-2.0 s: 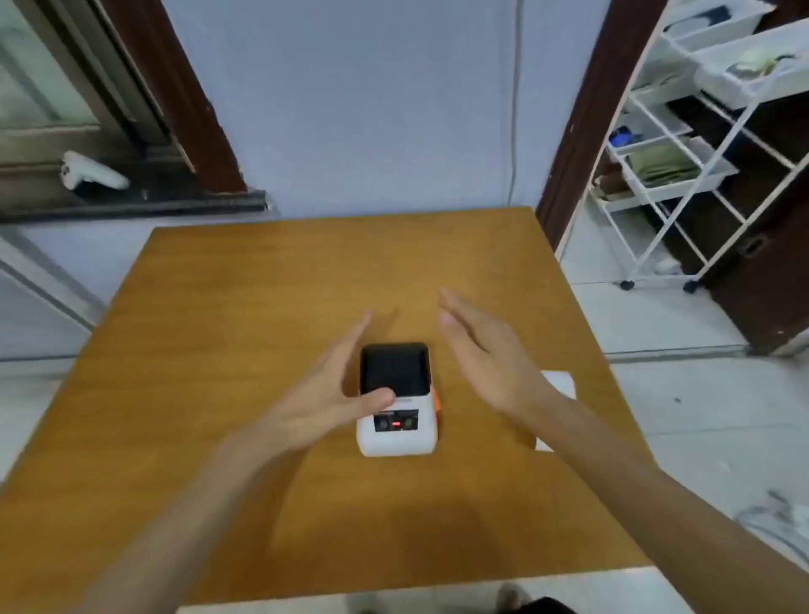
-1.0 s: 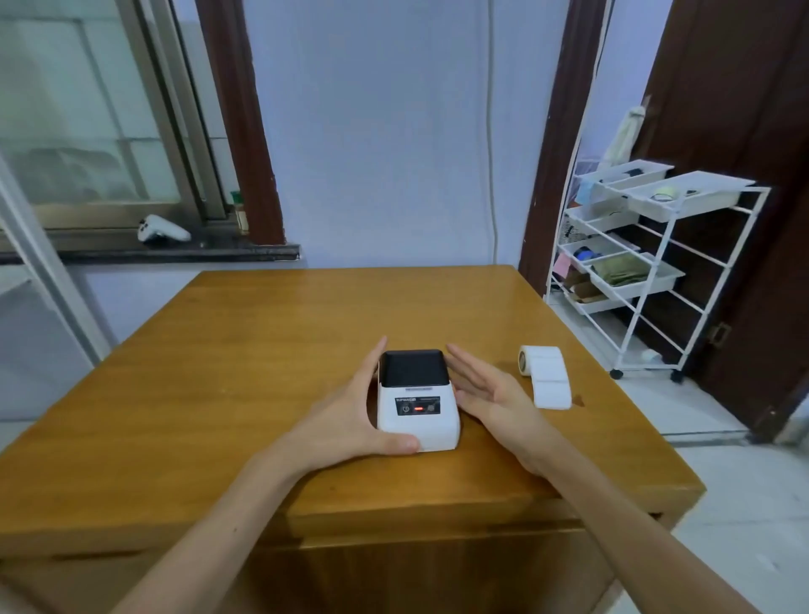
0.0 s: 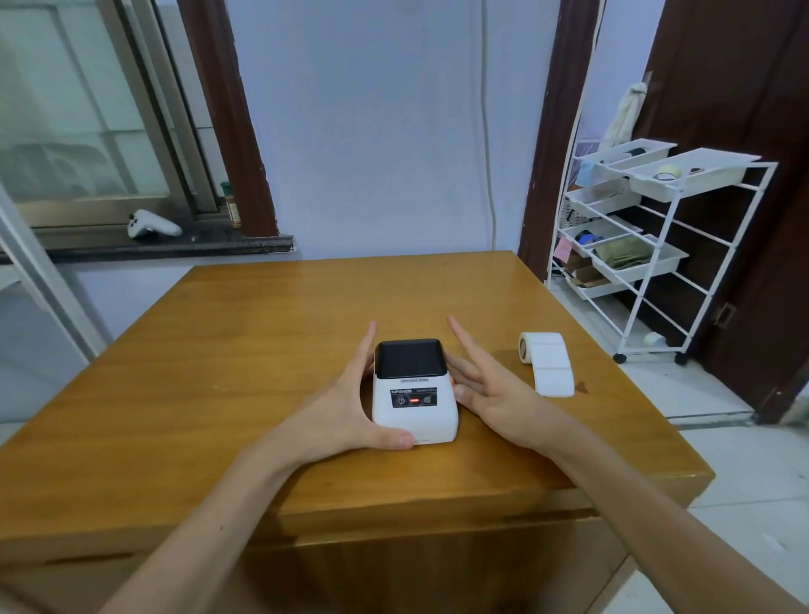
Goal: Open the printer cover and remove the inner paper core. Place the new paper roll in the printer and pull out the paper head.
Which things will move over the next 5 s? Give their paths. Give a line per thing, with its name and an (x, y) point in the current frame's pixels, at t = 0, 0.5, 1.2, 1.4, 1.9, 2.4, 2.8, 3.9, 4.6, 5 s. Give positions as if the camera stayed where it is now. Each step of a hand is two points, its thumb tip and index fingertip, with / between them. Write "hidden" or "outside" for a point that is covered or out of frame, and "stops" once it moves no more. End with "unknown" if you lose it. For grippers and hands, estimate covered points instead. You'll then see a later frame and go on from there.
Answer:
white label printer with black cover: (413, 390) (413, 388) (412, 378) (412, 375) (410, 376) (410, 377) (411, 376) (413, 372) (412, 364) (413, 364)
small white paper core: hidden hidden (407, 370) (407, 370) (407, 370) (405, 373) (410, 355) (475, 366) (475, 351) (473, 352)
right hand: (453, 390)/(451, 314) (446, 365)/(453, 311) (434, 291)/(419, 319) (434, 280)/(415, 318) (417, 357)/(408, 358) (406, 377)/(403, 369) (419, 357)/(415, 353) (478, 381)/(476, 364) (479, 377)/(484, 361) (563, 317)/(539, 313)

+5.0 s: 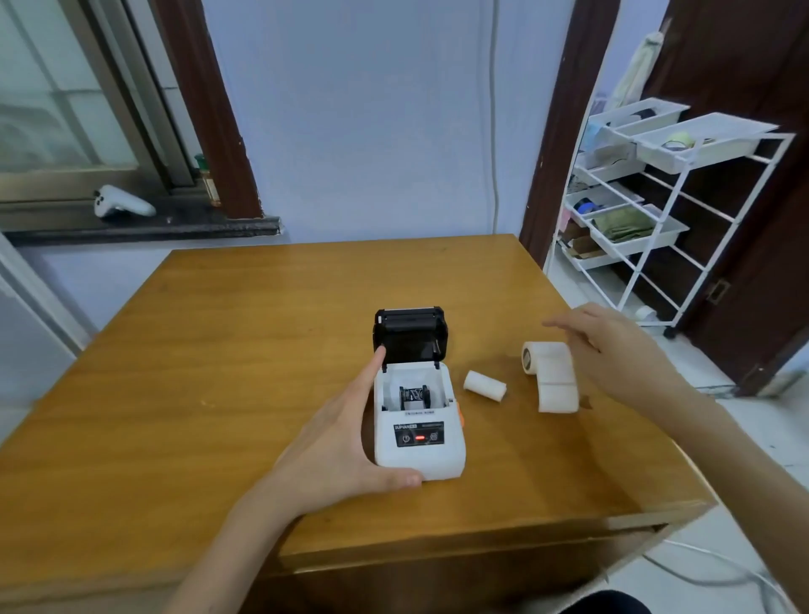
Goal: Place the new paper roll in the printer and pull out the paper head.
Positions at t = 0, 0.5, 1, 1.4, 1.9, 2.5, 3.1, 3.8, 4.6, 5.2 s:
white label paper roll: (549, 365) (550, 377) (477, 368) (420, 382) (421, 378) (445, 373) (507, 374) (506, 371) (495, 372) (498, 371)
left hand: (433, 485)/(384, 338) (430, 483)/(383, 338) (432, 483)/(384, 337) (414, 439)/(375, 330) (407, 423)/(381, 335) (418, 452)/(382, 336) stops
right hand: (571, 331)/(545, 323) (515, 338)/(547, 341) (451, 343)/(461, 351) (395, 354)/(421, 358) (398, 356)/(416, 361) (422, 351)/(439, 358) (487, 347)/(511, 352) (502, 330)/(502, 329) (504, 392)/(493, 334) (506, 379)/(493, 335)

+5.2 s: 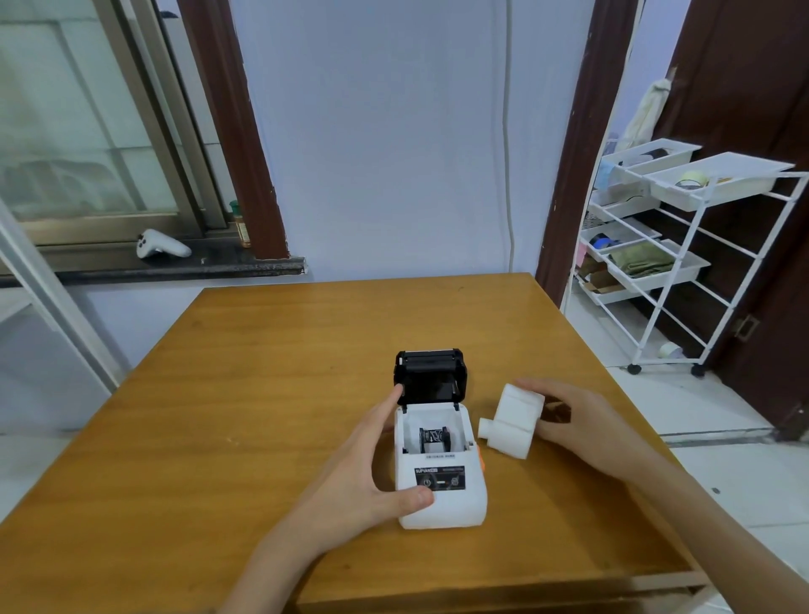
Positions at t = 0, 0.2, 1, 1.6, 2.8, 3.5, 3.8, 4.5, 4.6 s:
white label paper roll: (518, 414) (521, 403) (436, 408) (423, 413) (422, 416) (431, 433) (435, 439) stops
left hand: (442, 497)/(403, 378) (441, 497)/(406, 379) (443, 495)/(403, 378) (443, 495)/(402, 416) (440, 497)/(434, 445) (433, 501)/(422, 435) stops
right hand: (526, 423)/(512, 378) (529, 411)/(520, 368) (445, 392)/(437, 414) (426, 395)/(432, 423) (429, 410)/(422, 415) (435, 423)/(425, 425) (440, 429)/(433, 442) (446, 433)/(428, 423) (446, 431)/(427, 420)

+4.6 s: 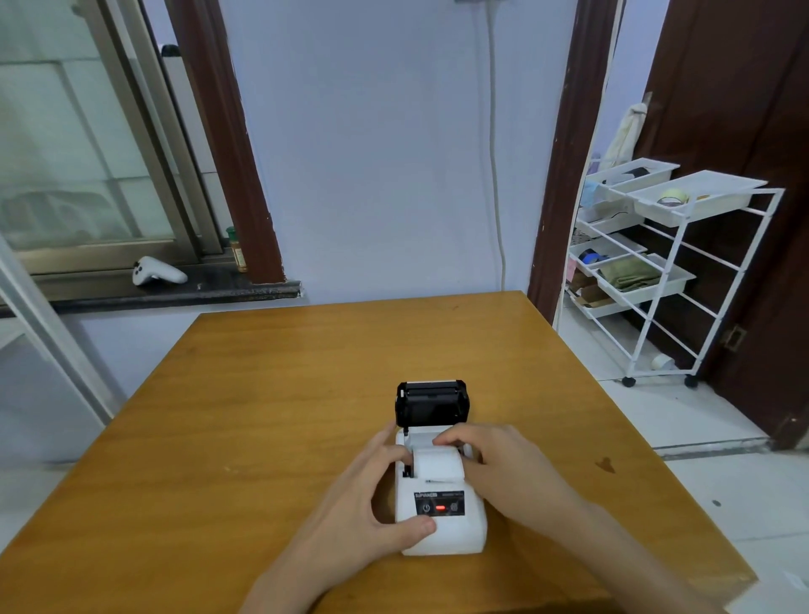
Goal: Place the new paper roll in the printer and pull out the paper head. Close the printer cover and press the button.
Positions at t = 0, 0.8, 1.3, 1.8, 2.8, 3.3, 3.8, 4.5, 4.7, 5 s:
white label paper roll: (436, 462) (435, 448) (434, 449) (433, 461) (437, 463) (438, 479) hidden hidden hidden hidden
left hand: (437, 525)/(422, 461) (439, 525)/(403, 418) (440, 526)/(404, 417) (442, 537)/(426, 432) (429, 514)/(437, 467) (412, 493)/(429, 473) (394, 471)/(413, 445) (400, 475)/(419, 453) (402, 481)/(422, 458) (429, 511)/(427, 460)
right hand: (446, 452)/(427, 442) (516, 419)/(491, 414) (445, 420)/(436, 408) (451, 476)/(440, 475) (442, 405)/(426, 384) (446, 448)/(425, 421) (457, 442)/(434, 421) (452, 446)/(439, 425) (454, 449)/(436, 427) (464, 445)/(446, 419)

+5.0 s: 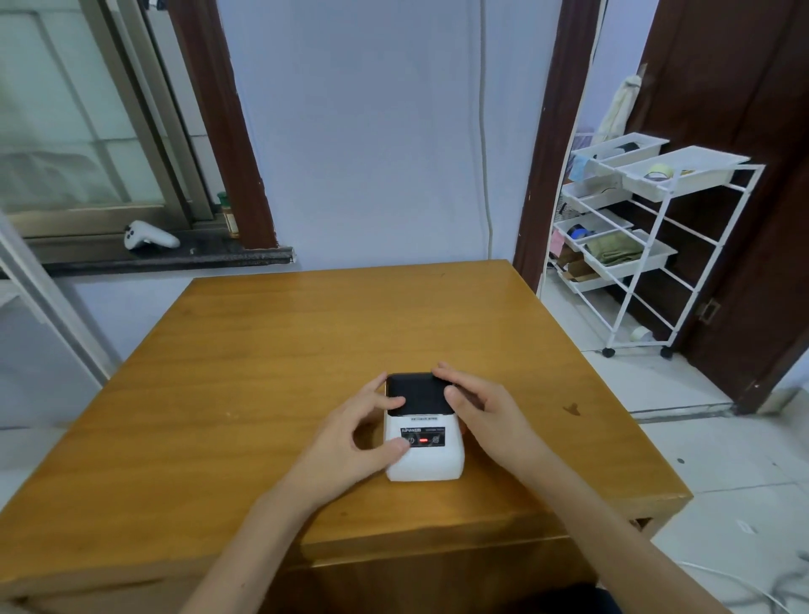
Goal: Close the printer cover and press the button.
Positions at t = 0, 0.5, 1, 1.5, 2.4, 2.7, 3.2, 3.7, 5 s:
left hand: (413, 441)/(412, 400) (430, 477)/(405, 395) (429, 479)/(395, 377) (432, 473)/(388, 367) (432, 476)/(392, 365) (433, 475)/(396, 367) (430, 473)/(397, 369) stops
right hand: (446, 389)/(430, 367) (438, 428)/(443, 380) stops

